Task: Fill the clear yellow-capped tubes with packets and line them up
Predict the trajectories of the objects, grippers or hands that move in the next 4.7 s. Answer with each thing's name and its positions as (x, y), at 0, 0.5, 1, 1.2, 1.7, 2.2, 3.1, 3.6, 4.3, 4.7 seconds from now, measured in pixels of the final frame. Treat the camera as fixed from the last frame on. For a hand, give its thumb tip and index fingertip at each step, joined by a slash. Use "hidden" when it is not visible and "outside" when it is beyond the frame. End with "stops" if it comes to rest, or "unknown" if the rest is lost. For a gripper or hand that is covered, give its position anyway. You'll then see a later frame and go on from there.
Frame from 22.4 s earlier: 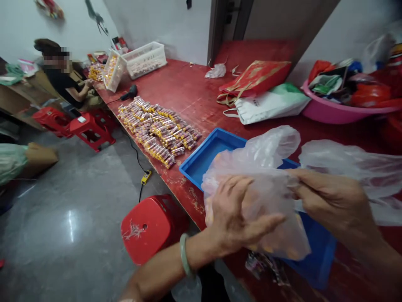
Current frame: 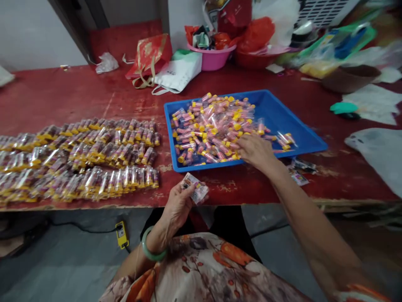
bunch of small printed packets: (195, 189) (202, 180) (217, 184) (216, 188) (221, 186) (213, 193) (191, 189) (179, 188) (157, 194) (156, 198)
clear yellow-capped tube: hidden (251, 166) (266, 175) (261, 191) (254, 185) (243, 186) (231, 198) (211, 192) (176, 194) (172, 192)
left hand: (197, 184)/(196, 182) (207, 179)/(203, 173) (227, 174)/(215, 171) (227, 177)/(215, 176) (235, 186)/(224, 184) (217, 182)/(215, 186) (201, 182)/(190, 192) (192, 181)/(186, 190) (173, 193)/(168, 202) (171, 195)/(167, 204)
right hand: (239, 146)/(236, 146) (244, 178)/(247, 177) (268, 179)/(260, 175) (264, 187)/(257, 179) (234, 190)/(237, 186) (226, 191)/(229, 185) (231, 190)/(226, 182) (212, 198)/(218, 190) (191, 202)/(184, 195) (182, 199)/(177, 199)

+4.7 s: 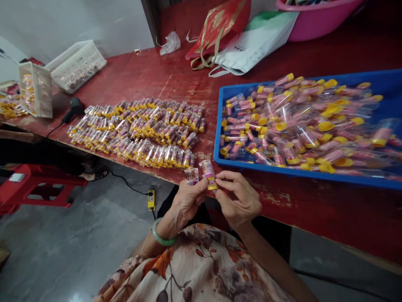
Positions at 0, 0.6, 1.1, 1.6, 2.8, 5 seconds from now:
bunch of small printed packets: (192, 176) (189, 179) (187, 176) (189, 178) (188, 181) (183, 178)
clear yellow-capped tube: (209, 175) (205, 174) (203, 173) (208, 181) (207, 181) (188, 157)
left hand: (208, 178)/(201, 185) (206, 181)/(198, 190) (204, 181)/(195, 187) (207, 184)/(200, 186) (206, 185)/(197, 190) (187, 183)/(189, 167)
right hand: (218, 186)/(213, 183) (216, 186)/(208, 187) (209, 192)/(206, 165) (208, 192)/(206, 168) (210, 192)/(206, 173) (265, 155)/(261, 146)

